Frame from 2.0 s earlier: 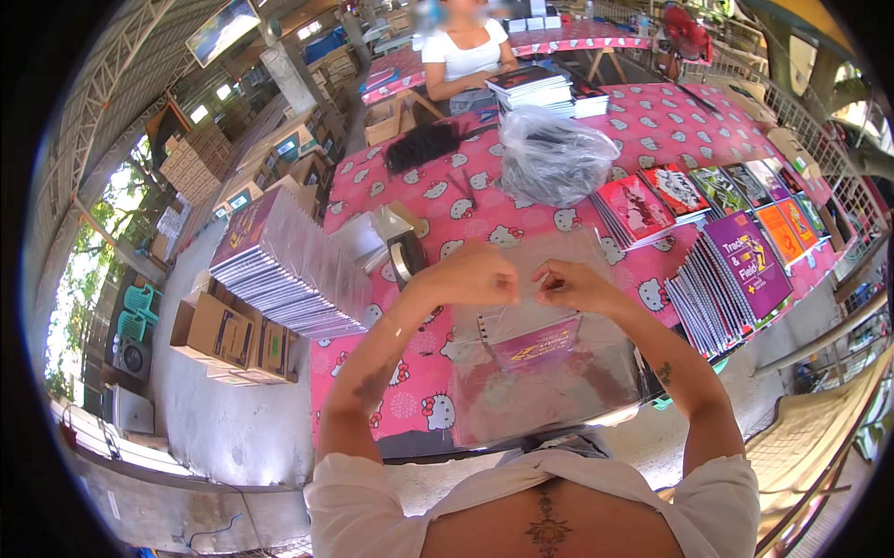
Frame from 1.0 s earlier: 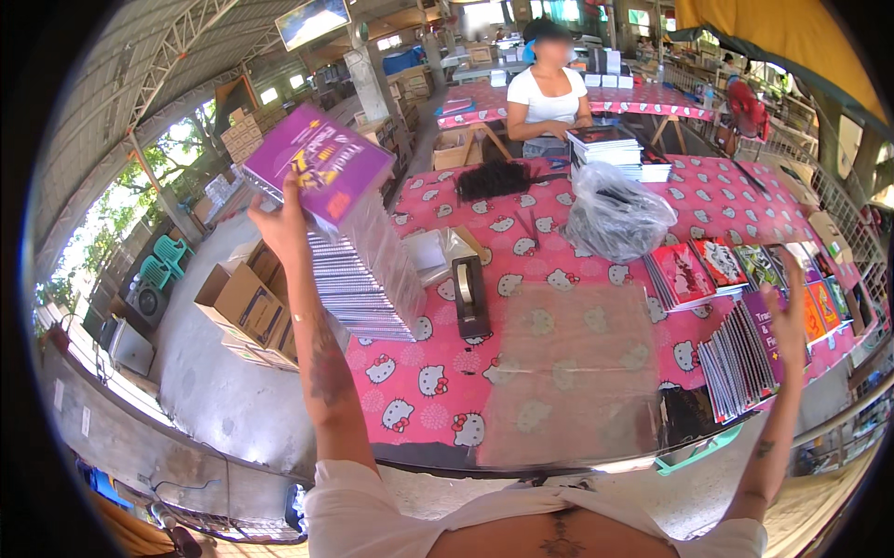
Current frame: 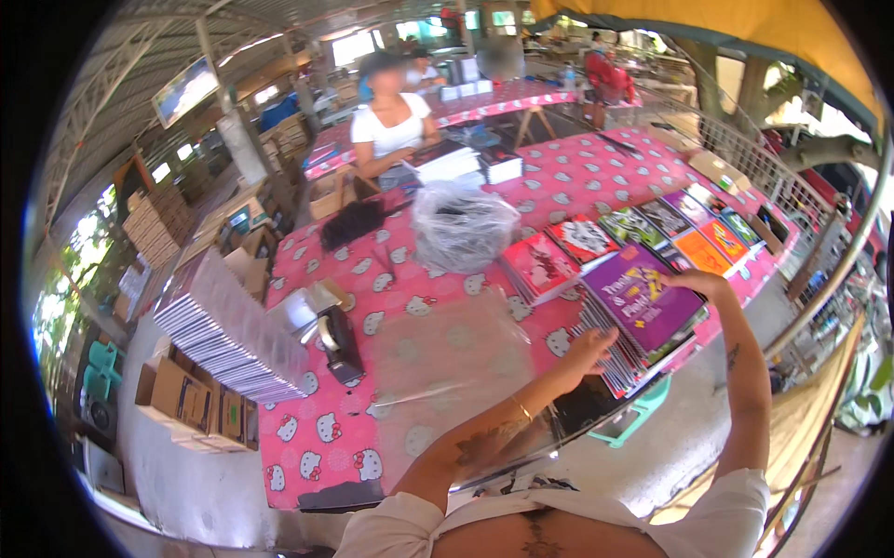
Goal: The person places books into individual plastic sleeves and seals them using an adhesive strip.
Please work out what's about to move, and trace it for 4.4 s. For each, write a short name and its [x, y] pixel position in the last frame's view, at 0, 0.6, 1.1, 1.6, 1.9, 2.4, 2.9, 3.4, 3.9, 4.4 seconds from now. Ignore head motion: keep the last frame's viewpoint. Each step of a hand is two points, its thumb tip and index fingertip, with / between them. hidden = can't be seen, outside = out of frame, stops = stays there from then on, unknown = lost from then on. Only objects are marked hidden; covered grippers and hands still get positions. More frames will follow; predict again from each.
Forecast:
bundle of spiral notebooks with purple cover: [643, 297] [475, 358] [288, 445] [291, 449] [293, 447] [298, 445] [398, 410] [449, 389] stops
clear plastic wrapping sheet: [454, 377] [454, 377] [454, 377] [454, 377] [454, 377] [454, 377] [454, 377] [454, 377] [450, 397] [453, 399]
left hand: [614, 334]/[602, 330] [462, 403]/[455, 388] [304, 466]/[288, 448] [300, 468]/[277, 446] [281, 463]/[249, 432] [308, 460]/[274, 425] [368, 409]/[371, 406] [433, 383]/[411, 395] [407, 463]/[406, 457] [400, 461]/[399, 452]
right hand: [660, 279]/[658, 287] [511, 324]/[499, 332] [308, 448]/[305, 403] [305, 457]/[302, 412] [310, 459]/[305, 413] [310, 459]/[303, 416] [439, 409]/[443, 404] [488, 377]/[491, 391] [490, 454]/[487, 449] [488, 457]/[488, 443]

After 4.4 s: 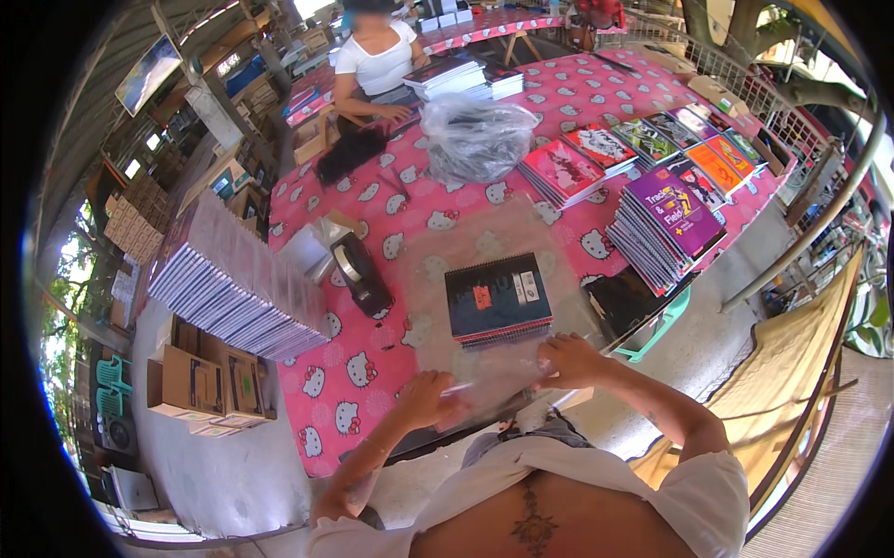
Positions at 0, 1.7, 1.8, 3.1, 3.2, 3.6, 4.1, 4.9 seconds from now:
left hand: [450, 387]/[448, 376] [471, 234]/[470, 232] [473, 235]/[472, 233] [497, 303]/[499, 292] [496, 300]/[498, 287] [482, 257]/[482, 246] [359, 290]/[362, 293] [497, 291]/[491, 302]
right hand: [545, 368]/[543, 352] [477, 362]/[476, 327] [479, 362]/[478, 327] [499, 335]/[498, 298] [501, 331]/[504, 290] [507, 340]/[503, 298] [515, 341]/[512, 301] [513, 343]/[511, 304]

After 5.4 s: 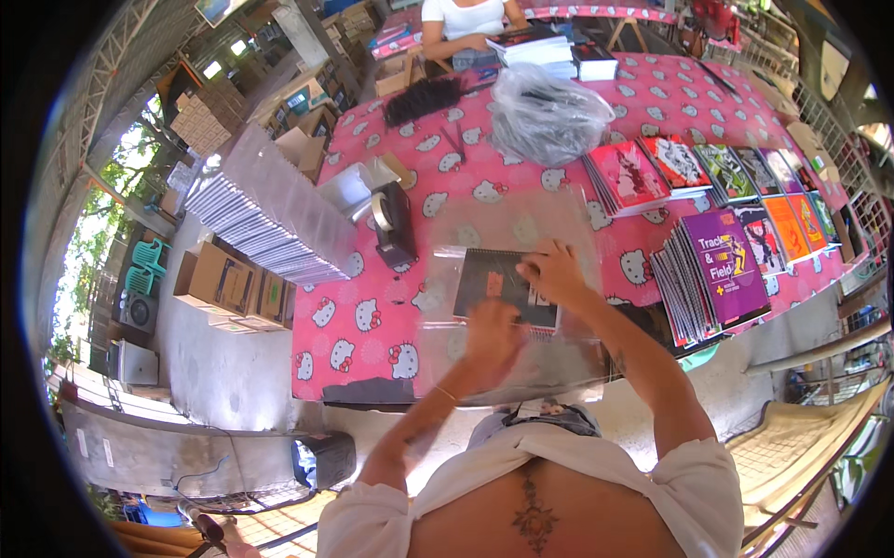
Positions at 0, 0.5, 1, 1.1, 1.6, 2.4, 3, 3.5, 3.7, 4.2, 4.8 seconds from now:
bundle of spiral notebooks with purple cover: [507, 290] [485, 275] [463, 277] [452, 278] [452, 277] [486, 281] [486, 275] [480, 279] [486, 279] [493, 278] [479, 281]
clear plastic wrapping sheet: [507, 290] [484, 266] [462, 266] [450, 269] [456, 266] [486, 265] [485, 257] [480, 263] [485, 265] [492, 264] [478, 267]
left hand: [524, 322]/[513, 300] [427, 274]/[428, 258] [396, 255]/[399, 254] [391, 264]/[392, 261] [419, 245]/[422, 231] [489, 227]/[481, 207] [456, 211]/[458, 210] [453, 252]/[461, 221] [458, 272]/[463, 243] [466, 259]/[462, 229] [456, 248]/[452, 205]
right hand: [517, 280]/[521, 263] [532, 221]/[528, 235] [464, 272]/[462, 249] [443, 275]/[439, 247] [433, 280]/[417, 244] [505, 299]/[481, 262] [487, 220]/[484, 198] [483, 238]/[466, 203] [507, 275]/[488, 235] [499, 254]/[498, 230] [495, 264]/[494, 230]

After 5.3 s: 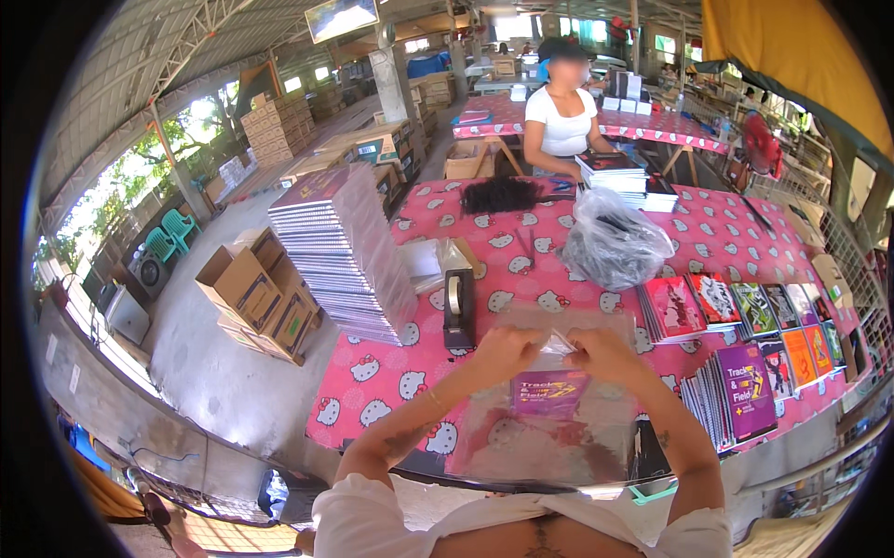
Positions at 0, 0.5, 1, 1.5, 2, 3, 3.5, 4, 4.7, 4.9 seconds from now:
bundle of spiral notebooks with purple cover: [549, 384] [548, 379] [552, 379] [555, 380] [561, 380] [558, 391] [537, 403] [535, 406] [538, 406] [545, 399]
clear plastic wrapping sheet: [549, 370] [548, 367] [552, 367] [556, 369] [563, 368] [553, 376] [535, 388] [536, 393] [539, 395] [547, 385]
left hand: [534, 362]/[539, 343] [451, 321]/[434, 314] [452, 331]/[453, 331] [559, 332]/[554, 324] [567, 336]/[562, 318] [531, 375]/[524, 344] [468, 321]/[466, 323] [473, 334]/[478, 329] [511, 355]/[518, 345] [508, 352]/[515, 344]
right hand: [570, 365]/[574, 349] [566, 348]/[566, 337] [571, 345]/[570, 337] [573, 346]/[571, 331] [576, 344]/[580, 320] [583, 388]/[589, 365] [541, 376]/[543, 352] [530, 376]/[545, 344] [514, 379]/[522, 360] [562, 329]/[572, 321]

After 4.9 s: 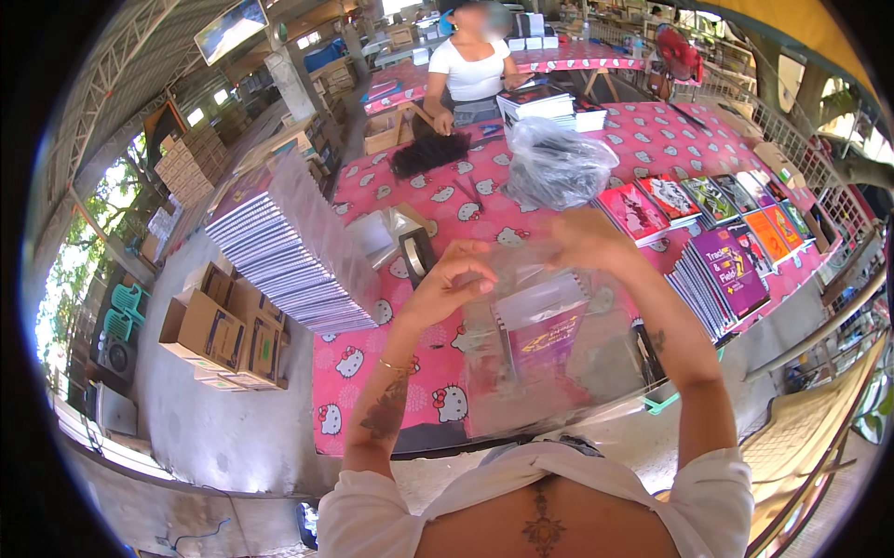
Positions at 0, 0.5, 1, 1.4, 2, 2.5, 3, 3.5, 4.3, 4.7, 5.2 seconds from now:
left hand: [490, 290]/[494, 280] [514, 284]/[515, 281] [487, 296]/[489, 294] [505, 289]/[506, 287] [527, 289]/[529, 282] [546, 292]/[526, 245] [503, 305]/[501, 282] [521, 331]/[524, 302] [517, 282]/[515, 288] [424, 285]/[424, 288] [452, 270]/[443, 271]
right hand: [536, 252]/[543, 242] [572, 327]/[571, 286] [558, 310]/[546, 268] [543, 250]/[535, 237] [575, 346]/[550, 314] [562, 320]/[545, 294] [534, 263]/[520, 233] [559, 324]/[544, 297] [545, 293]/[538, 278] [544, 288]/[541, 279] [545, 286]/[540, 275]

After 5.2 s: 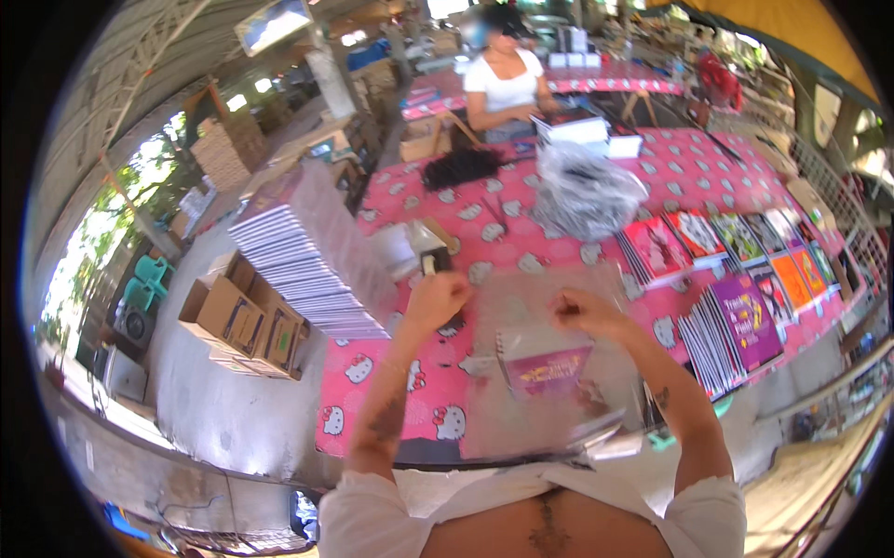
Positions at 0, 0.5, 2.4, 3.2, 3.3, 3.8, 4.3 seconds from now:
bundle of spiral notebooks with purple cover: [543, 361] [536, 356] [263, 182] stops
clear plastic wrapping sheet: [543, 350] [537, 348] [268, 179] stops
left hand: [462, 295]/[453, 295] [511, 317]/[517, 304] [281, 164]/[255, 172] [278, 173]/[256, 173] [275, 175]/[256, 174] [542, 378]/[536, 346] [560, 374]/[547, 340]

